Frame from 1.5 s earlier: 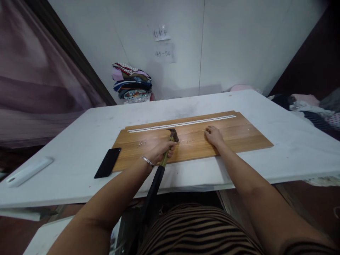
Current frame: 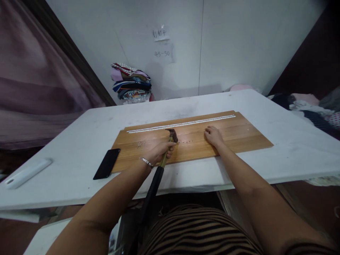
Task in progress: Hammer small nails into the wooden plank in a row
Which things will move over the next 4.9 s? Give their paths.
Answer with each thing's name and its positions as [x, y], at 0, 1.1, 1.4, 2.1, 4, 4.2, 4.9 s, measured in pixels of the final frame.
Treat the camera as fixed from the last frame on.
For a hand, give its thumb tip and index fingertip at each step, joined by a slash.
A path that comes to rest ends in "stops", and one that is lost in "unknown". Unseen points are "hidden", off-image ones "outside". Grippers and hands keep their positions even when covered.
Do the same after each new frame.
claw hammer with black grip: [159, 172] [159, 172] [159, 172] [160, 171] [186, 164] [203, 164] [206, 153]
right hand: [206, 132]/[203, 132] [206, 132]/[203, 132] [206, 132]/[203, 132] [206, 132]/[203, 132] [181, 157]/[180, 159] [188, 153]/[190, 153] [192, 149]/[193, 145]

